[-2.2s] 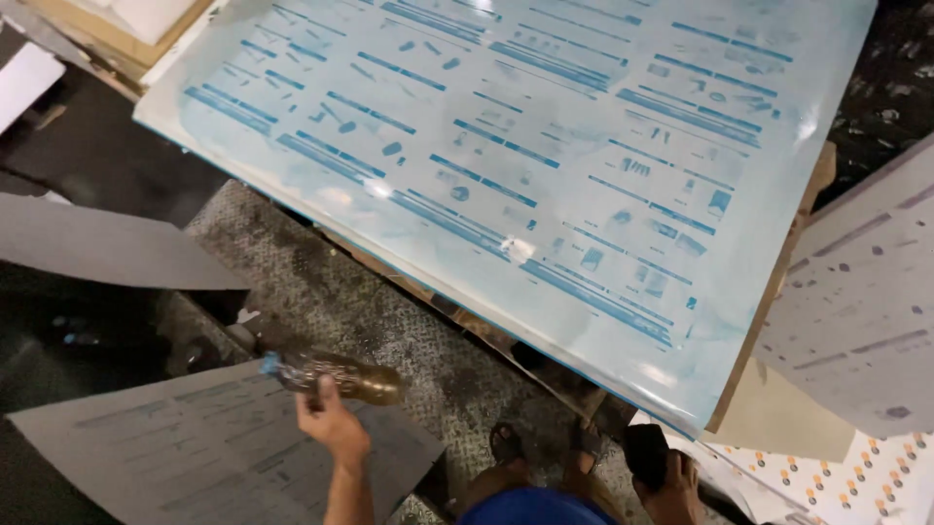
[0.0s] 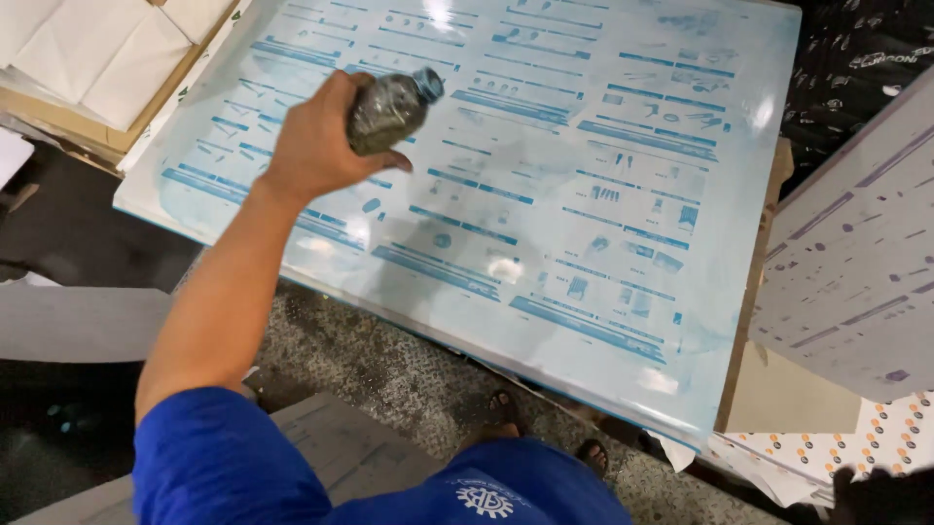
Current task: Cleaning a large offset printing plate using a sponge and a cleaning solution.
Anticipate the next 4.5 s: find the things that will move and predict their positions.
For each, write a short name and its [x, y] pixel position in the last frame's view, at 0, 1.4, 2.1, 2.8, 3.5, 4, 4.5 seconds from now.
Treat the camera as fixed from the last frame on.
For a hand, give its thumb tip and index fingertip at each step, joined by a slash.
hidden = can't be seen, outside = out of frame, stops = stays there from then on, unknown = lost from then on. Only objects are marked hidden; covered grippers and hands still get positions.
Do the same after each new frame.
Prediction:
clear plastic bottle with blue cap: [385, 112] outside [785, 524] outside [551, 227] hidden hidden
left hand: [407, 154]/[365, 83] outside outside/[805, 494] outside [619, 284]/[603, 227] unknown

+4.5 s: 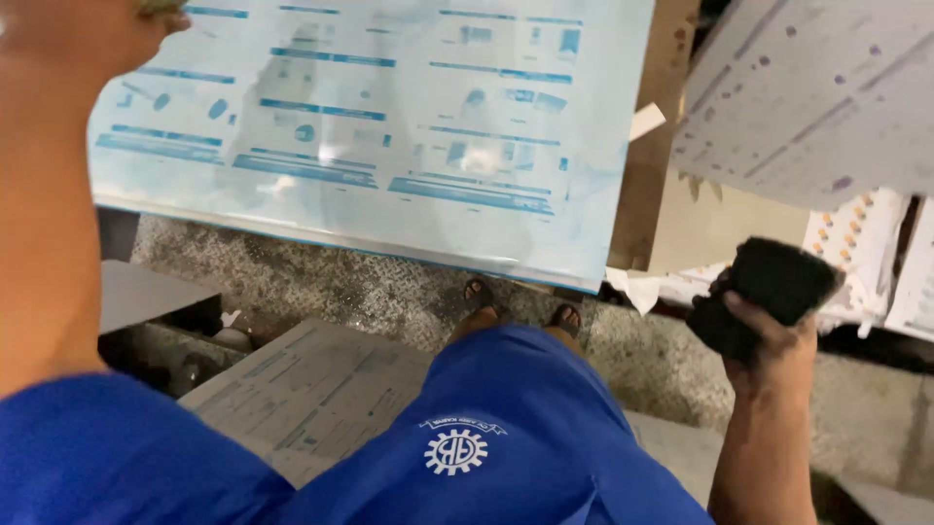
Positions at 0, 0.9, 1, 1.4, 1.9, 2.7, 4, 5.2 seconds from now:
clear plastic bottle with blue cap: hidden [520, 359] [534, 362] [555, 364] [577, 367] [594, 364] [217, 165] hidden
black sponge: [763, 296] [661, 326] [639, 331] [623, 343] [640, 349] [667, 354] [738, 331] [698, 300]
right hand: [729, 305]/[753, 261] [610, 367]/[616, 316] [602, 382]/[602, 315] [601, 394]/[595, 335] [627, 401]/[618, 339] [639, 395]/[644, 333] [697, 339]/[709, 298] [667, 307]/[683, 265]

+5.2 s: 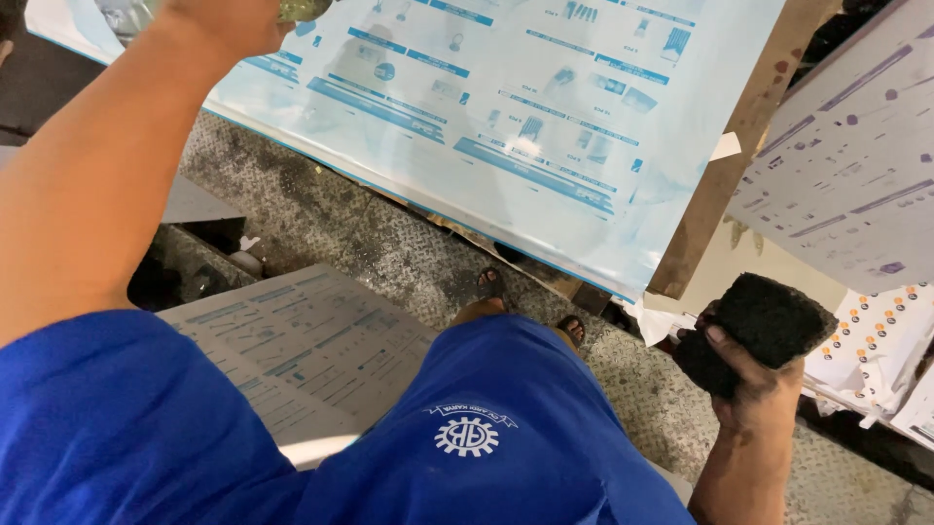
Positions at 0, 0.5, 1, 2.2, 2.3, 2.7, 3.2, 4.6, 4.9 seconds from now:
clear plastic bottle with blue cap: hidden [290, 8] [277, 7] [282, 179] [314, 236] [337, 340] [247, 366] [311, 452] [306, 457]
black sponge: [754, 332] [766, 324] [724, 252] [650, 296] [650, 296] hidden hidden hidden hidden
right hand: [711, 334]/[740, 296] [727, 326]/[758, 298] [663, 266]/[753, 236] unknown

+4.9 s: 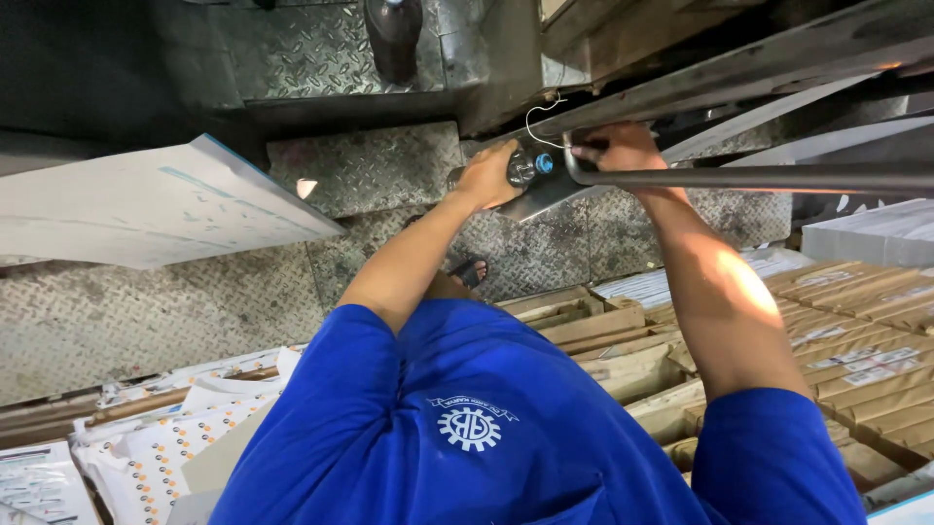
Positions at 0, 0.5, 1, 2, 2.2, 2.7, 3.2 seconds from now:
clear plastic bottle with blue cap: [520, 168] [525, 165] [524, 162] [535, 159] [517, 157] [470, 183] [515, 276]
left hand: [522, 187]/[515, 139] [525, 188]/[515, 140] [529, 182]/[519, 147] [533, 183]/[517, 138] [516, 179]/[507, 134] [485, 202]/[479, 167] [520, 309]/[535, 277]
right hand: [576, 155]/[579, 140] [568, 156]/[559, 147] [565, 155]/[559, 141] [567, 148]/[571, 136] [563, 146]/[566, 131] [613, 150]/[605, 131] [690, 303]/[725, 294]

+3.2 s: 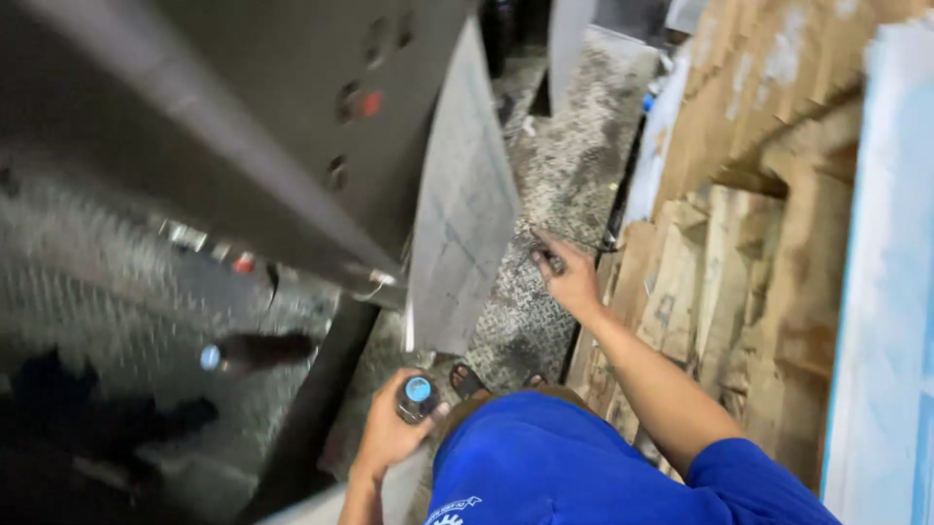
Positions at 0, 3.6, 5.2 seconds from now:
clear plastic bottle with blue cap: [416, 398] outside hidden
left hand: [448, 408]/[429, 381] outside unknown
right hand: [538, 256]/[540, 230] outside outside

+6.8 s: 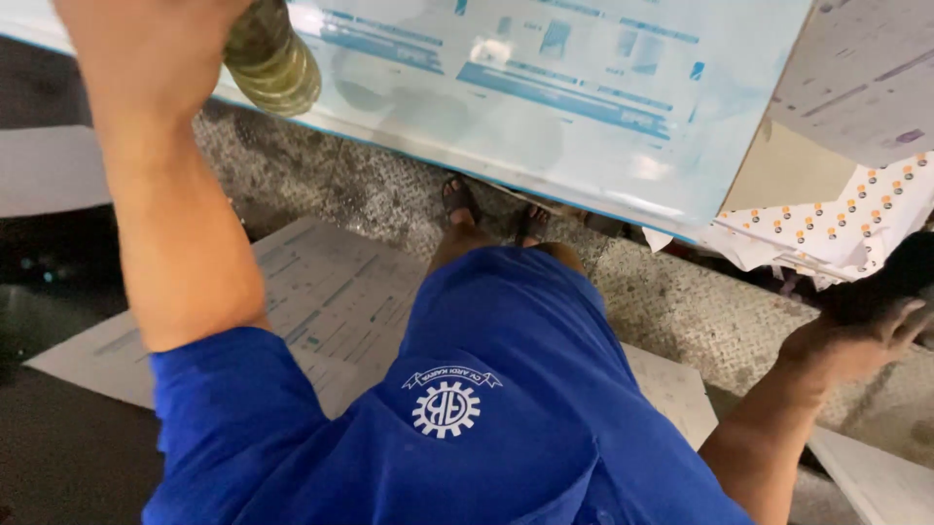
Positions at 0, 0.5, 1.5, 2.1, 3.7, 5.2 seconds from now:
clear plastic bottle with blue cap: [368, 132] [469, 224] hidden hidden hidden hidden
black sponge: [887, 284] [909, 208] [799, 363] [718, 44] outside outside
right hand: [874, 286]/[903, 270] [922, 238]/[933, 215] [795, 375]/[801, 365] [674, 115]/[756, 24] outside outside

